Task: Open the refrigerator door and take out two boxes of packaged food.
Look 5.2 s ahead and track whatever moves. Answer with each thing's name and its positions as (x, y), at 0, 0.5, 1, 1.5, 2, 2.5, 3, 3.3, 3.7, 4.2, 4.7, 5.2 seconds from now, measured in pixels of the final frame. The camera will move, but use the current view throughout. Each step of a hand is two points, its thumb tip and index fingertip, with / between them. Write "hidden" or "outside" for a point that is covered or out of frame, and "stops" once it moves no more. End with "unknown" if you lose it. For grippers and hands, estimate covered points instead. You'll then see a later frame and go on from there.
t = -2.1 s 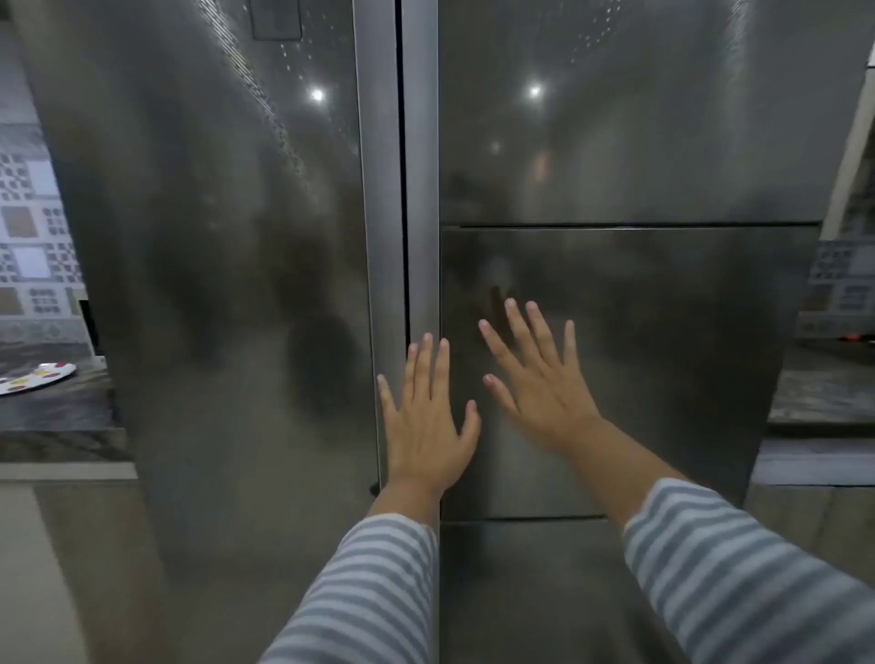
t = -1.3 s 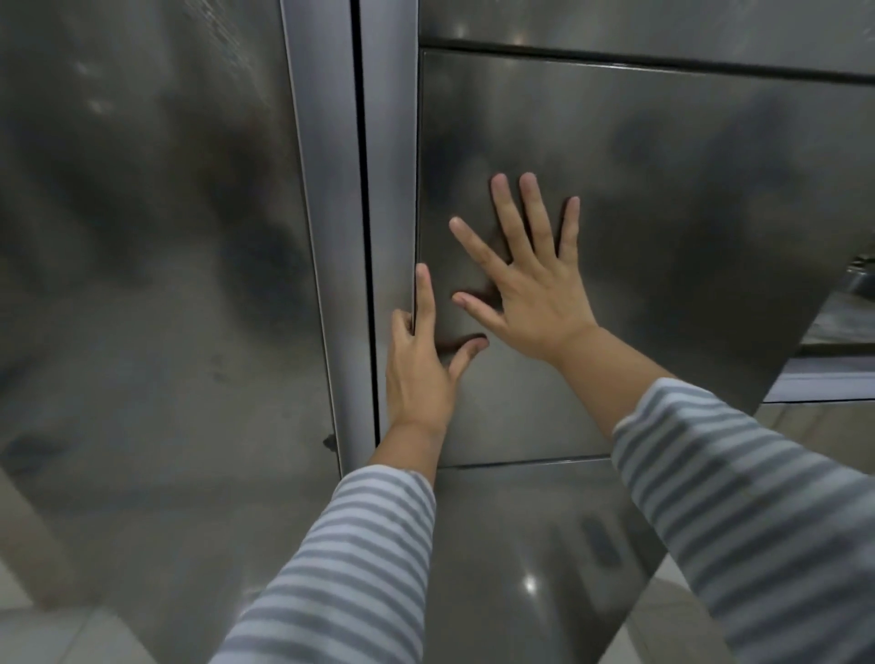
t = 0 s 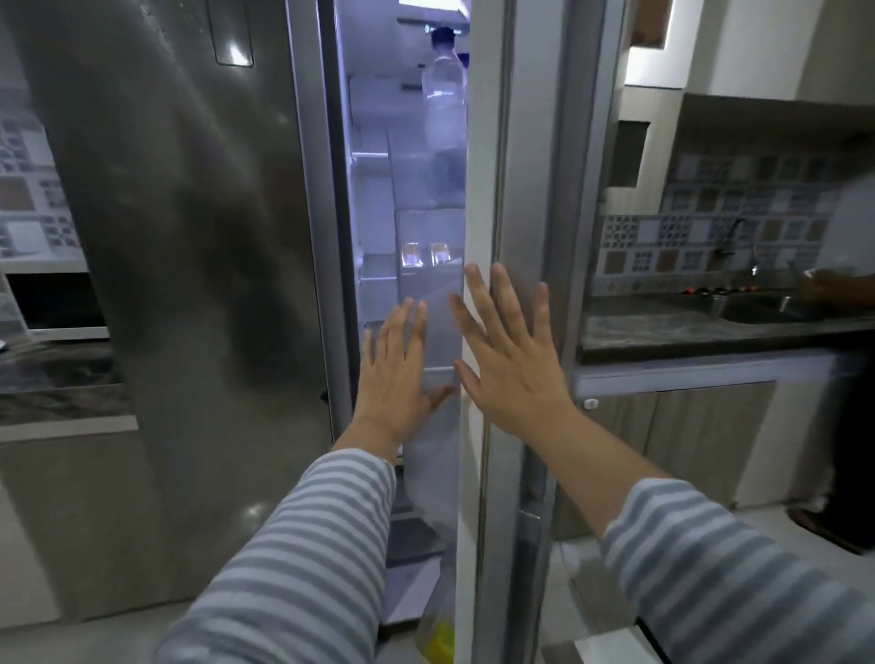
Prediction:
stainless steel refrigerator door: (506, 342) (618, 344) (672, 353) (670, 353) (631, 352) stops
clear plastic sandwich box: (412, 255) (412, 255) (412, 255) (412, 255) (412, 255) (412, 255) (412, 255) (412, 255) (412, 255) (401, 255) (395, 255) (393, 333)
clear plastic sandwich box: (440, 253) (440, 253) (440, 253) (440, 253) (440, 253) (440, 253) (440, 253) (440, 253) (438, 258) (437, 259) (439, 259) (444, 336)
left hand: (461, 377)/(418, 299) (575, 414)/(555, 305) (688, 430)/(674, 317) (676, 412)/(667, 324) (458, 460)/(447, 435) (416, 437)/(411, 435) (405, 333)/(402, 333) (406, 282)/(404, 276) (416, 257)/(411, 241) (413, 263)/(400, 241) (410, 265)/(394, 238) (412, 343)/(391, 312)
right hand: (458, 358)/(460, 285) (579, 391)/(586, 314) (694, 401)/(710, 323) (698, 394)/(709, 327) (499, 489)/(484, 440) (443, 449)/(439, 433) (427, 345)/(430, 338) (433, 292)/(434, 288) (437, 253)/(443, 245) (426, 264)/(440, 243) (430, 265)/(444, 242) (431, 340)/(451, 314)

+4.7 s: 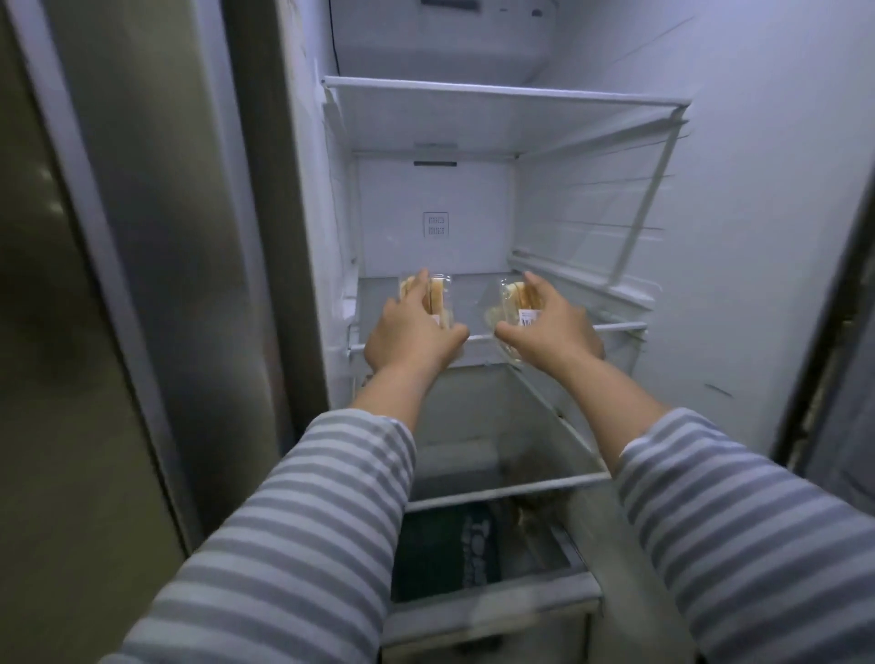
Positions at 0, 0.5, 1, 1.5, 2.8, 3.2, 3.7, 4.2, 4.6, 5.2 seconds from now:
clear plastic sandwich box: (427, 304) (443, 562) outside hidden outside outside outside outside outside outside
clear plastic sandwich box: (521, 309) (578, 543) outside hidden outside outside outside outside outside outside
left hand: (459, 325)/(422, 265) (500, 595)/(433, 488) outside unknown
right hand: (502, 322)/(528, 270) (547, 566)/(587, 474) outside unknown

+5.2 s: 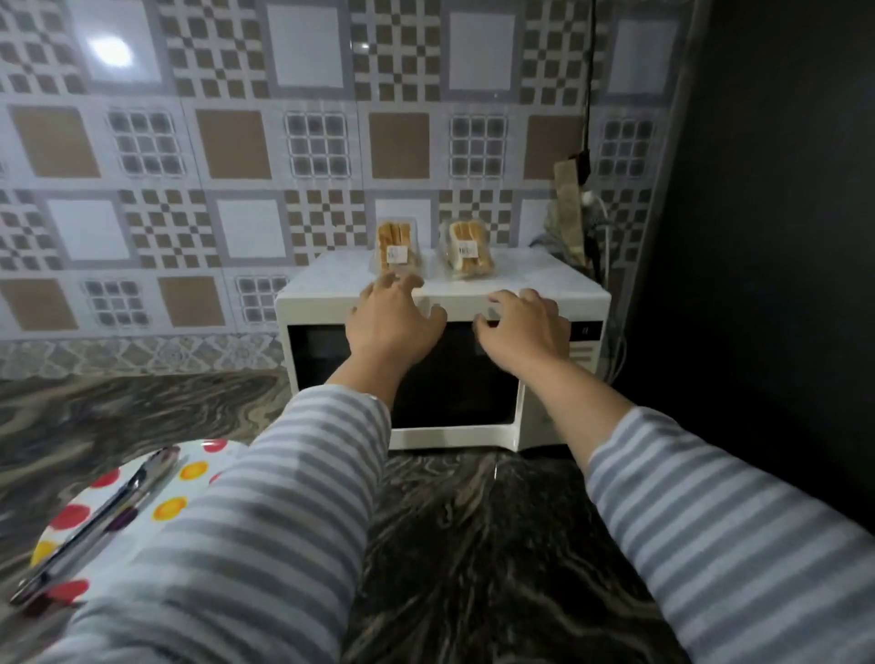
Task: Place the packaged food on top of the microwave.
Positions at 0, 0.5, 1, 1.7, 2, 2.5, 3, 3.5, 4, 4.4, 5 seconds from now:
left hand: (438, 301)/(418, 275) (495, 640)/(476, 621) outside unknown
right hand: (477, 311)/(490, 294) (546, 622)/(549, 588) outside unknown

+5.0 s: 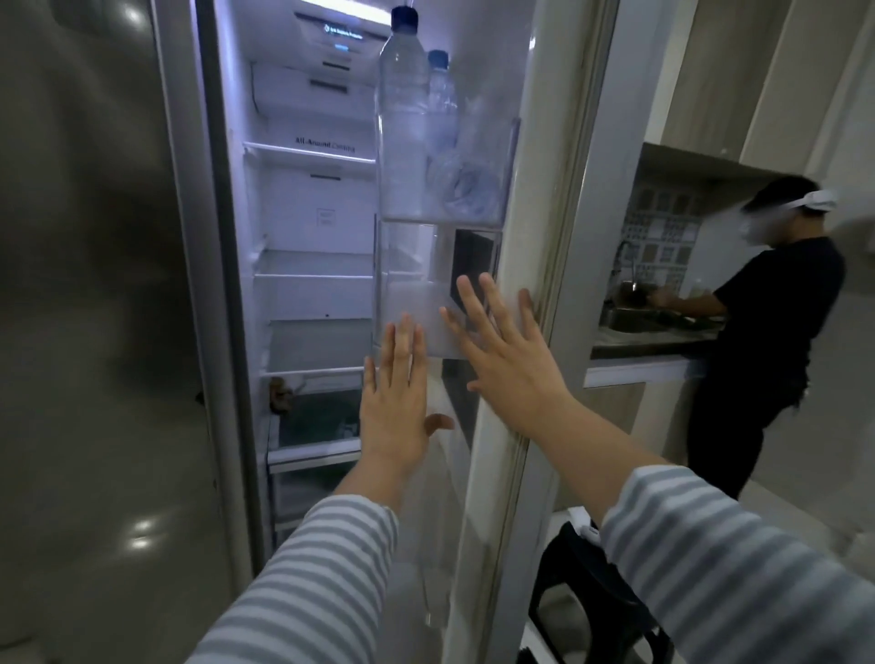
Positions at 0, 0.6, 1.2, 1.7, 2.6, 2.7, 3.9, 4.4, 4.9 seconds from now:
stainless steel refrigerator door: (492, 342) (408, 362) (406, 332) (397, 314) (395, 305) (397, 305) hidden hidden hidden
left hand: (454, 417)/(410, 326) (368, 397)/(332, 336) (346, 392)/(345, 321) (317, 374)/(310, 307) (299, 342)/(286, 287) (293, 343)/(279, 289) outside outside outside
right hand: (466, 373)/(445, 298) (396, 377)/(382, 319) (380, 374)/(372, 311) (344, 354)/(334, 299) (325, 338)/(314, 288) (325, 341)/(312, 291) outside outside outside

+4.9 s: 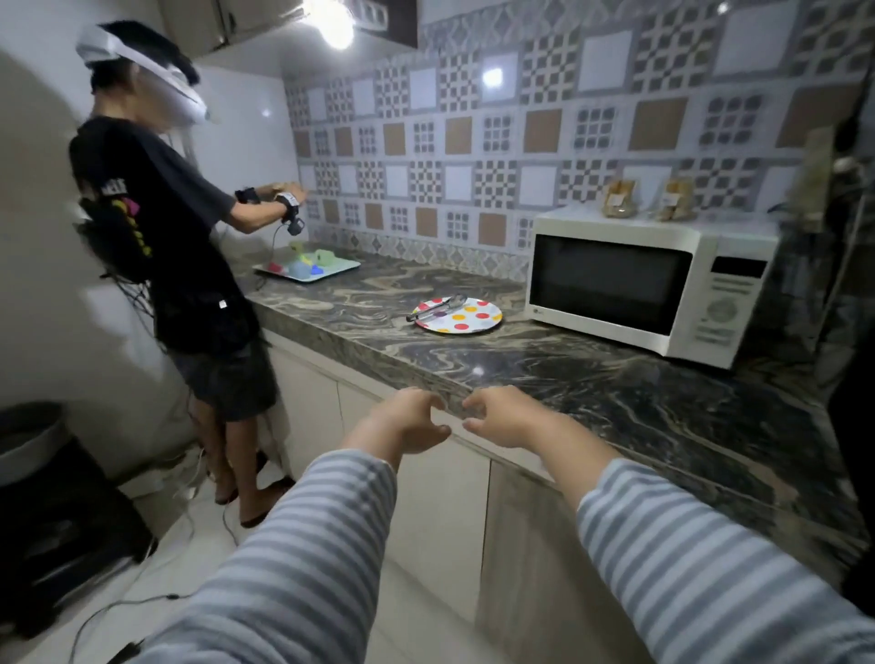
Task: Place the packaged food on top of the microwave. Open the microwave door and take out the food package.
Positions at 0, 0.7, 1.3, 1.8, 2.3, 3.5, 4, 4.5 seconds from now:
white microwave door with dark window: (608, 283) (608, 283) (608, 283) (593, 271) (593, 275) (591, 297) (549, 310) (523, 310)
left hand: (450, 427)/(442, 405) (597, 359)/(599, 348) (691, 293)/(679, 235) (691, 300)/(687, 247) (684, 300)/(689, 247) (647, 246)/(635, 224) (544, 256)/(553, 232) (460, 240)/(492, 231)
right hand: (463, 420)/(462, 404) (619, 366)/(628, 361) (712, 276)/(731, 232) (709, 280)/(729, 226) (710, 279)/(727, 226) (662, 262)/(689, 228) (535, 271)/(570, 237) (467, 272)/(490, 231)

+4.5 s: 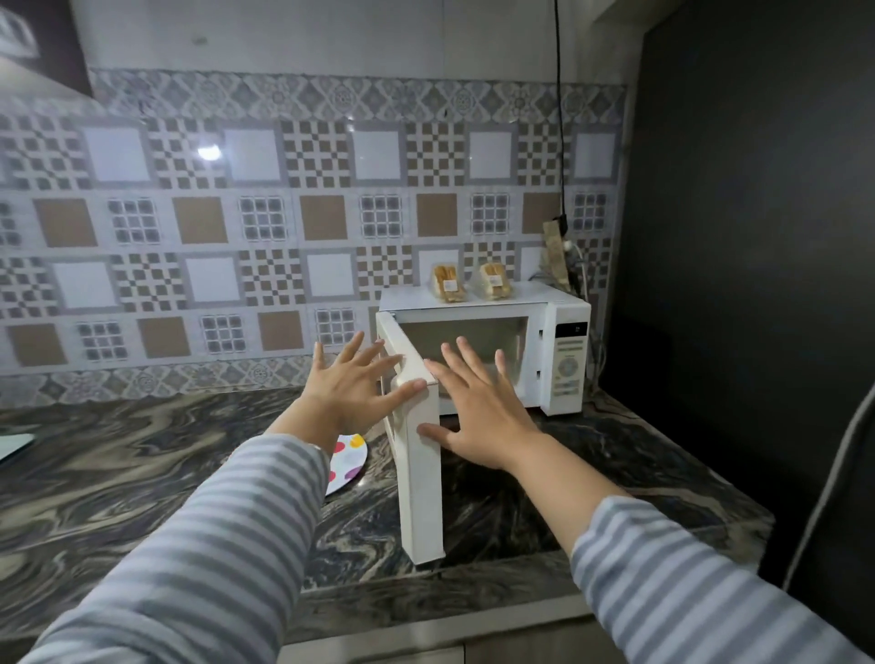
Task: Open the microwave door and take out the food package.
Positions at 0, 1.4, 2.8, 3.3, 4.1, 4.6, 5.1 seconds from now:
clear plastic sandwich box: (447, 282) (450, 277) (473, 414) (480, 457) stops
clear plastic sandwich box: (495, 281) (491, 276) (527, 414) (548, 448) stops
white microwave door with dark window: (407, 424) (294, 434) stops
left hand: (423, 382)/(406, 350) (466, 280)/(444, 259) (499, 415)/(466, 385) (503, 468)/(473, 432) (476, 494)/(456, 450) (485, 493)/(460, 452) (486, 491)/(461, 447)
right hand: (421, 420)/(426, 354) (480, 275)/(487, 255) (513, 419)/(523, 382) (533, 462)/(543, 421) (491, 495)/(483, 488) (495, 490)/(481, 478) (496, 488)/(481, 461)

